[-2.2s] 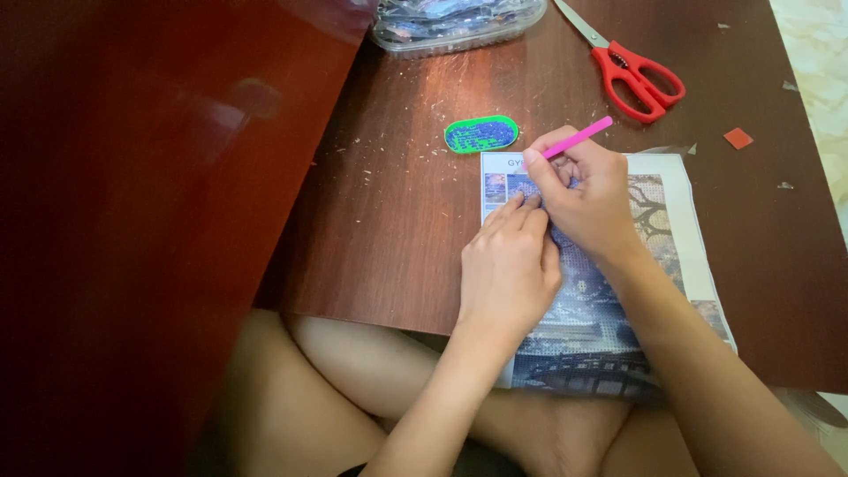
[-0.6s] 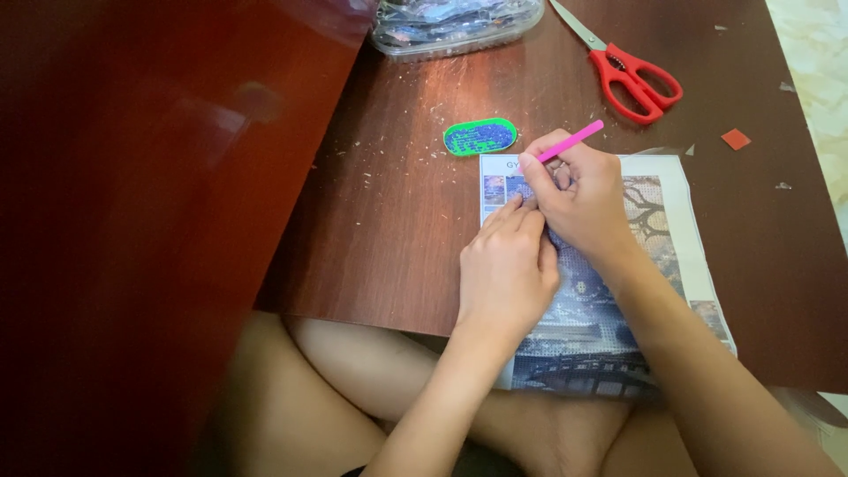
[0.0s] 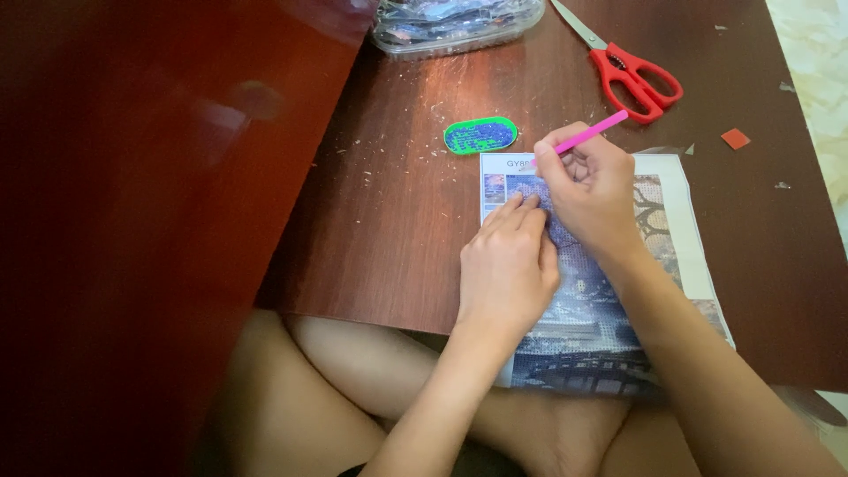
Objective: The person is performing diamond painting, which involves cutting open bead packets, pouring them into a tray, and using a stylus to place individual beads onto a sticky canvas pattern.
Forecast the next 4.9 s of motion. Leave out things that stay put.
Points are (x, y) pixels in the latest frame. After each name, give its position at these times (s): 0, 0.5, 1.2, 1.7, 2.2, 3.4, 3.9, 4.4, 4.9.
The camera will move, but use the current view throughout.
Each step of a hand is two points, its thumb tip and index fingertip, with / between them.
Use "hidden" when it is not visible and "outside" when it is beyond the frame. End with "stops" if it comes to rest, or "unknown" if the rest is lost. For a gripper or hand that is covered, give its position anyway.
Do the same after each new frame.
pink diamond painting stylus: (578, 139) (569, 142) (566, 118) (525, 114) (536, 108) (573, 137) (580, 135) (571, 139) (569, 140)
right hand: (541, 148)/(536, 151) (532, 152)/(528, 157) (532, 124)/(530, 127) (496, 126)/(494, 131) (504, 117)/(501, 119) (541, 145)/(538, 155) (542, 141)/(537, 147) (538, 147)/(533, 154) (536, 148)/(532, 155)

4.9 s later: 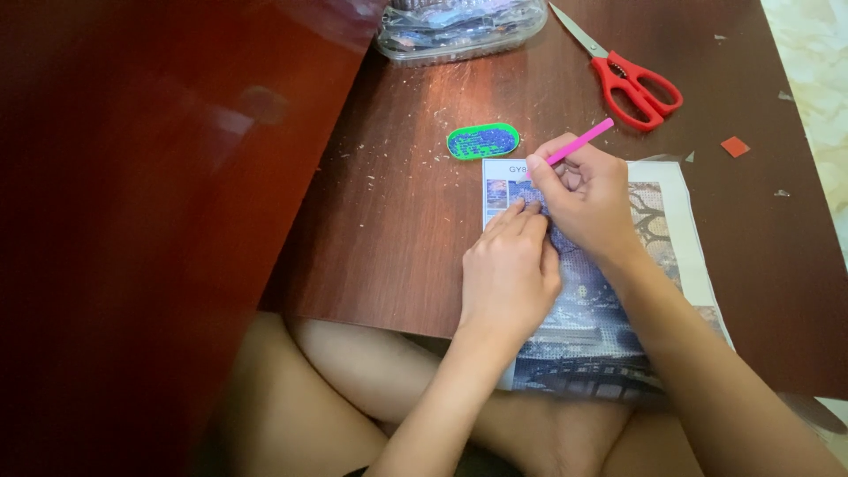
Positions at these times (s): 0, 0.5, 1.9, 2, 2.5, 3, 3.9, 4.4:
pink diamond painting stylus: (568, 148) (579, 144) (531, 111) (525, 114) (523, 117) (587, 139) (575, 145) (568, 122)
right hand: (536, 156)/(532, 163) (542, 152)/(536, 155) (501, 121)/(500, 132) (495, 126)/(494, 134) (493, 129)/(491, 136) (549, 143)/(548, 152) (542, 155)/(540, 167) (533, 124)/(530, 132)

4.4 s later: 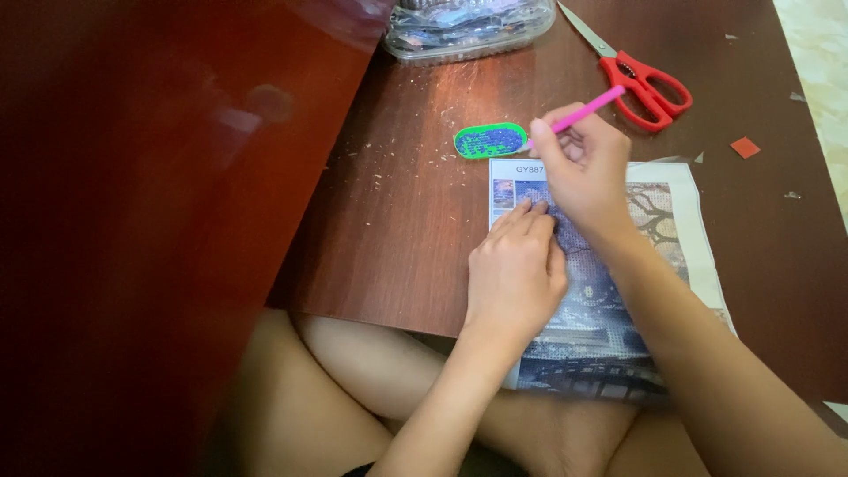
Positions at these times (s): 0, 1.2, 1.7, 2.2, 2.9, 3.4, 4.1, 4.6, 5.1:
pink diamond painting stylus: (572, 119) (587, 133) (585, 144) (601, 139) (557, 117) (537, 114) (590, 123) (594, 146) (589, 146)
right hand: (536, 122)/(533, 129) (550, 136)/(546, 145) (549, 150)/(546, 159) (561, 139)/(557, 149) (528, 121)/(525, 130) (502, 126)/(500, 131) (551, 124)/(545, 130) (557, 149)/(553, 157) (556, 152)/(552, 158)

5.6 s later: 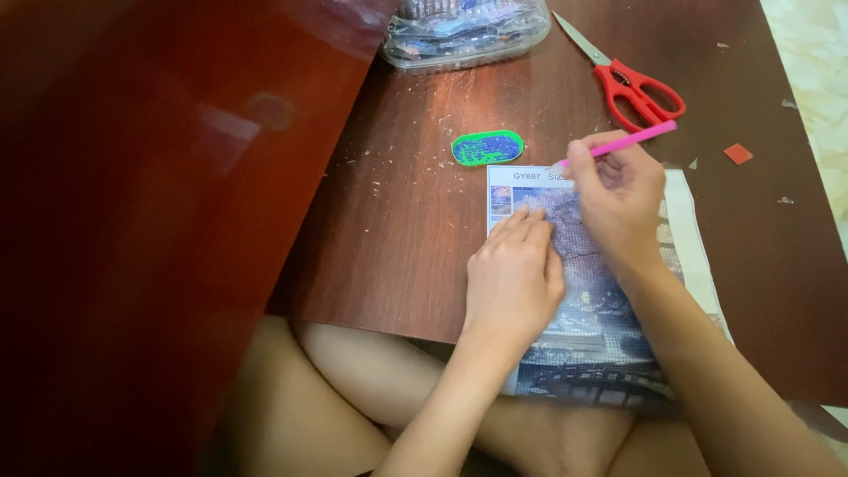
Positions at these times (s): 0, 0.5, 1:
pink diamond painting stylus: (615, 146) (547, 120) (557, 121)
right hand: (575, 142)/(569, 149) (520, 126)/(518, 133) (529, 126)/(525, 129)

